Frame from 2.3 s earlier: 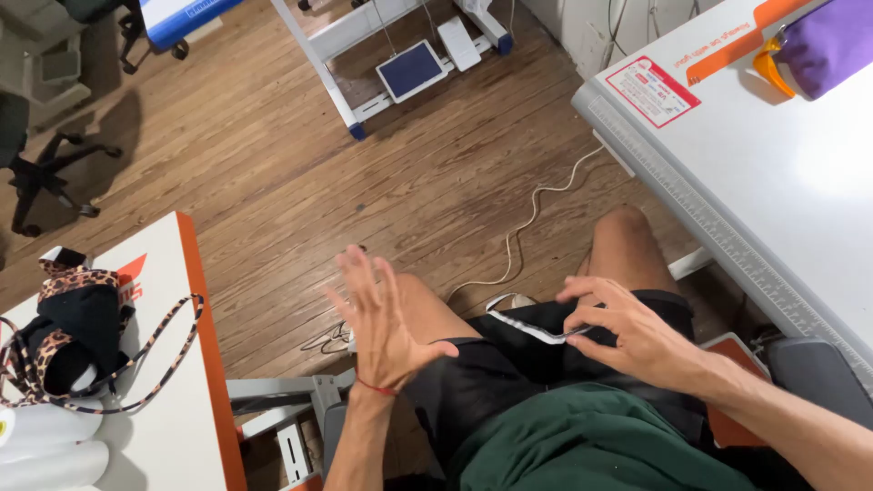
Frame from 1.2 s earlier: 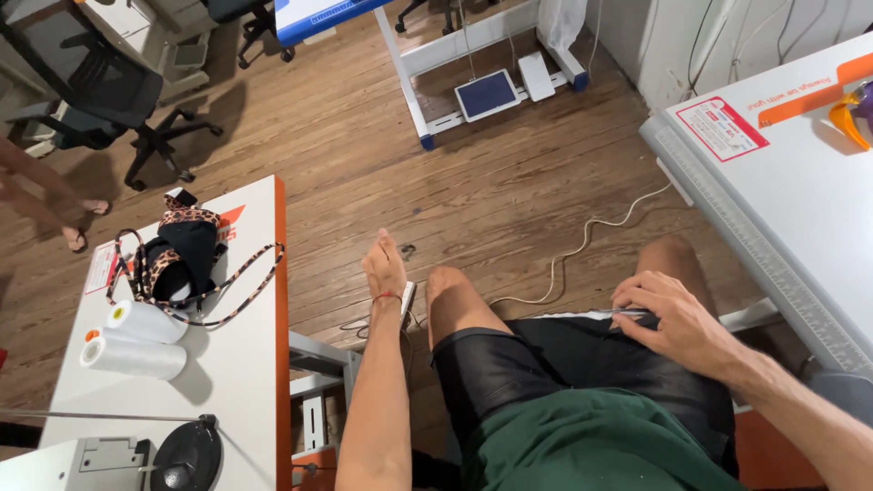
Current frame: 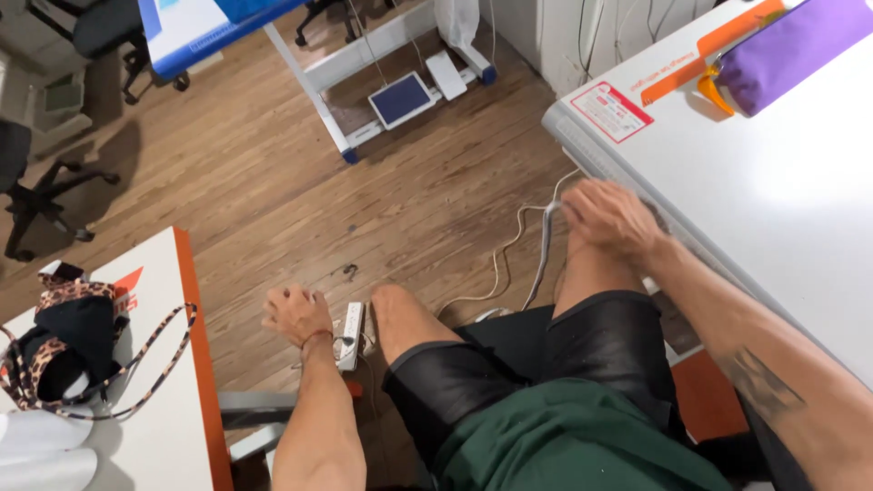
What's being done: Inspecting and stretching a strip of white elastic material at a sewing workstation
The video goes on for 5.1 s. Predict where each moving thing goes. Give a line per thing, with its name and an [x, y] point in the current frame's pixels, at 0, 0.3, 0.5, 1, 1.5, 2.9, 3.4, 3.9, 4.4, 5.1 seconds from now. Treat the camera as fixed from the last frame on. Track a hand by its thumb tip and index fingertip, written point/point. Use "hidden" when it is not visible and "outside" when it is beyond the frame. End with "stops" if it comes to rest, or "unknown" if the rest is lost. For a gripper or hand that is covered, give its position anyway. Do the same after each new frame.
white elastic strip: [547, 229] [533, 228] [532, 224] [525, 215] [497, 335] [509, 357] [506, 361] [504, 366] stops
left hand: [311, 293]/[303, 302] [321, 279]/[320, 304] [310, 287]/[315, 308] [346, 271]/[330, 281] [486, 336]/[490, 341] [503, 364]/[496, 347] [506, 365]/[500, 363] [506, 371]/[502, 352] [512, 384]/[496, 354] [512, 377]/[494, 344]
right hand: [562, 209]/[568, 204] [547, 215]/[558, 210] [549, 210]/[559, 207] [532, 205]/[537, 197] [510, 337]/[506, 338] [522, 356]/[525, 363] [516, 367]/[511, 367] [515, 363]/[509, 365] [513, 377]/[510, 375] [512, 367]/[502, 366]

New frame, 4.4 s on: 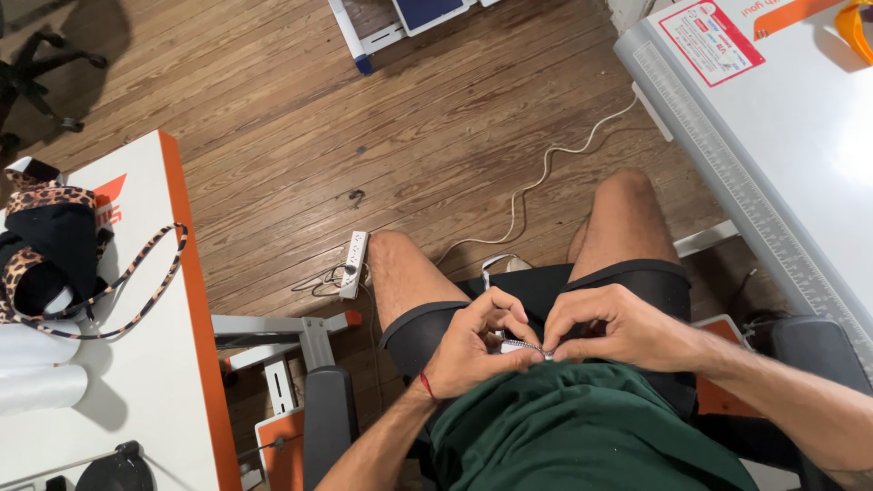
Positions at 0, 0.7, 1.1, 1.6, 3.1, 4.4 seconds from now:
white elastic strip: [529, 349] [530, 343] [536, 341] [534, 333] [543, 326] [536, 321]
left hand: [541, 359]/[527, 324] [542, 353]/[526, 312] [538, 346]/[525, 314] [533, 339]/[514, 313] stops
right hand: [547, 356]/[543, 353] [546, 343]/[535, 341] [544, 342]/[533, 328] [546, 341]/[535, 326] [557, 328]/[561, 327] [548, 319]/[549, 319]

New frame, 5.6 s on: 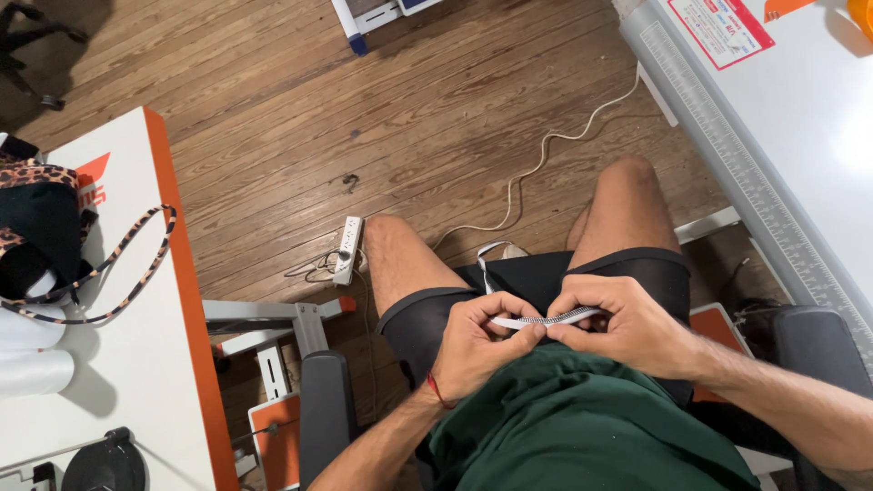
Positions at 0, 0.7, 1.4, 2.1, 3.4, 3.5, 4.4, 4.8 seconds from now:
white elastic strip: [543, 322] [539, 316] [540, 322] [545, 336] [543, 321] [544, 325] [540, 344] [547, 338]
left hand: [547, 335]/[541, 328] [538, 324]/[536, 323] [547, 334]/[540, 329] [546, 338]/[543, 335] [545, 328]/[542, 316] [543, 330]/[540, 313] [555, 359]/[535, 304] [554, 352]/[533, 299]
right hand: [548, 333]/[552, 332] [546, 320]/[543, 313] [554, 319]/[555, 322] [560, 339]/[557, 340] [559, 322]/[550, 318] [560, 325]/[550, 319] [557, 345]/[549, 343] [553, 337]/[542, 328]

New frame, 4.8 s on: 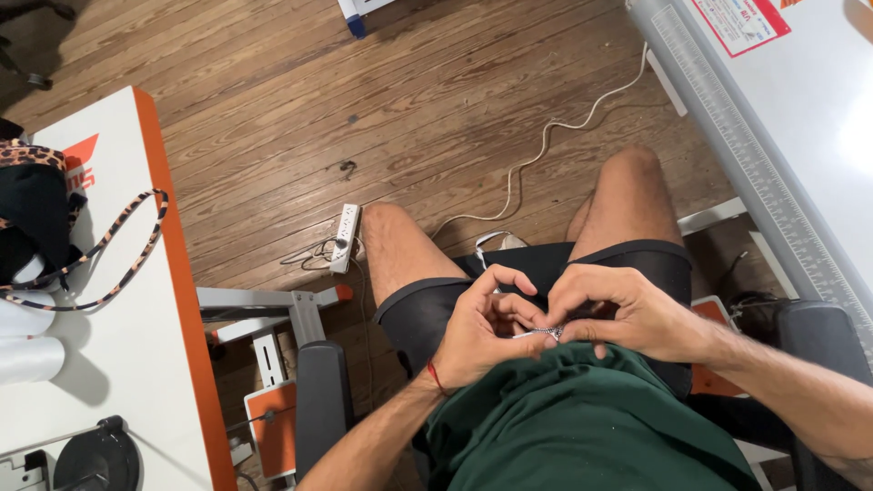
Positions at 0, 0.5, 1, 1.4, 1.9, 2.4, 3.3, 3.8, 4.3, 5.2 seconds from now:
white elastic strip: [548, 333] [547, 326] [546, 313] [549, 301] [565, 274] [542, 315] [547, 341] [539, 338] [540, 328] [493, 342]
left hand: [555, 347]/[534, 292] [549, 338]/[526, 291] [543, 316]/[508, 312] [522, 304]/[479, 312] [490, 286]/[451, 294] [545, 317]/[510, 310] [562, 357]/[521, 320] [561, 357]/[548, 308] [551, 342]/[545, 326] [514, 354]/[478, 325]
right hand: [555, 332]/[544, 322] [560, 323]/[553, 322] [555, 316]/[553, 315] [585, 310]/[580, 303] [658, 279]/[643, 273] [555, 319]/[534, 291] [558, 341]/[538, 336] [563, 339]/[556, 339] [566, 332]/[558, 330] [526, 345]/[507, 340]

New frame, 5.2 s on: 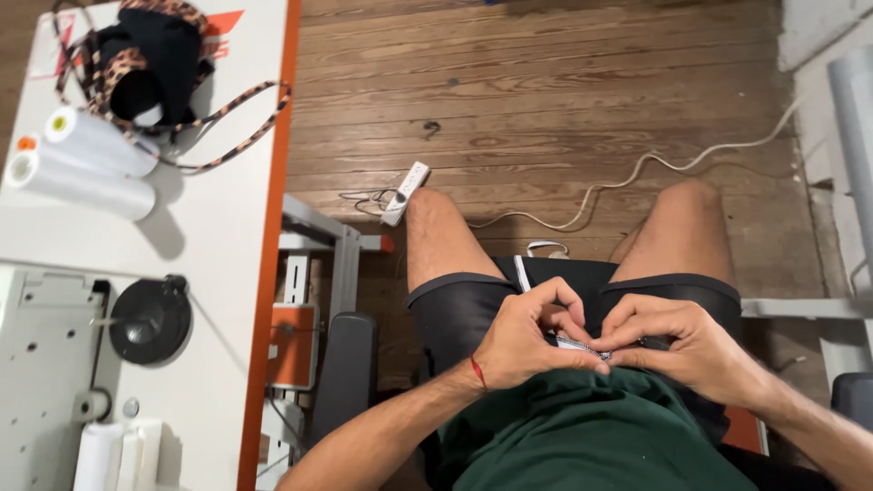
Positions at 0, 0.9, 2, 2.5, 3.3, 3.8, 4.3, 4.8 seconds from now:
white elastic strip: [580, 348] [540, 342] [553, 308] [568, 272] [540, 331] [555, 369] stops
left hand: [603, 368]/[572, 326] [538, 349]/[536, 348] [500, 349]/[487, 361] [483, 334]/[467, 347] [532, 343]/[524, 351] [549, 376]/[545, 367] stops
right hand: [610, 364]/[591, 351] [550, 344]/[538, 340] [636, 273]/[615, 271] [682, 215]/[667, 208] [552, 338]/[547, 335] [559, 376]/[557, 374] [553, 376]/[537, 372] [562, 371]/[551, 371]

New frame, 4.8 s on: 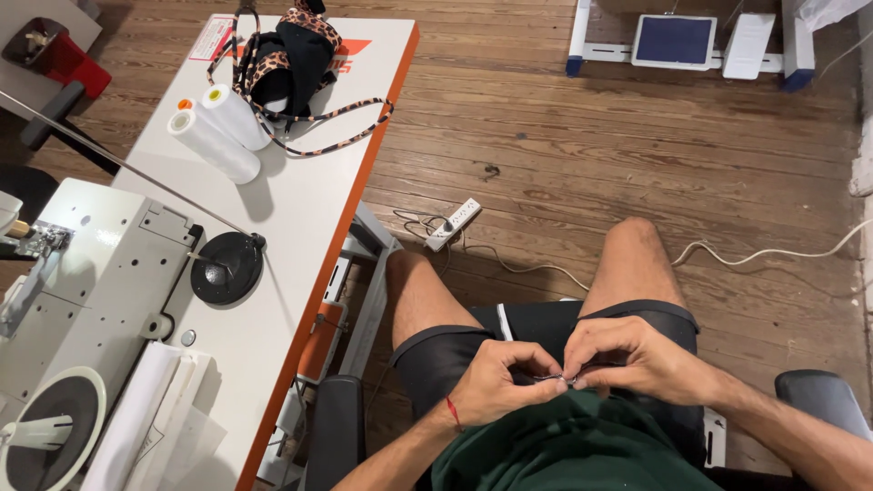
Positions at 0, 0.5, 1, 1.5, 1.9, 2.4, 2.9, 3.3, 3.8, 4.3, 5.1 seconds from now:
white elastic strip: [566, 382] [570, 390] [567, 381] [563, 371] [562, 344] [585, 318] [597, 302] [601, 316] [564, 357] [563, 370] [541, 380]
left hand: [564, 387]/[559, 382] [571, 397]/[558, 390] [566, 389]/[560, 382] [558, 376]/[550, 374] [542, 351]/[537, 351] [520, 333]/[513, 337] [511, 325]/[506, 328] [533, 339]/[527, 338] [558, 362]/[550, 363] [557, 377]/[547, 366] [561, 391]/[533, 347]
right hand: [575, 385]/[565, 382] [573, 397]/[557, 391] [569, 390]/[559, 370] [574, 382]/[559, 367] [590, 354]/[585, 347] [668, 317]/[662, 319] [716, 286]/[702, 282] [695, 305]/[665, 291] [568, 365]/[559, 360] [574, 377]/[574, 379] [563, 387]/[550, 384]

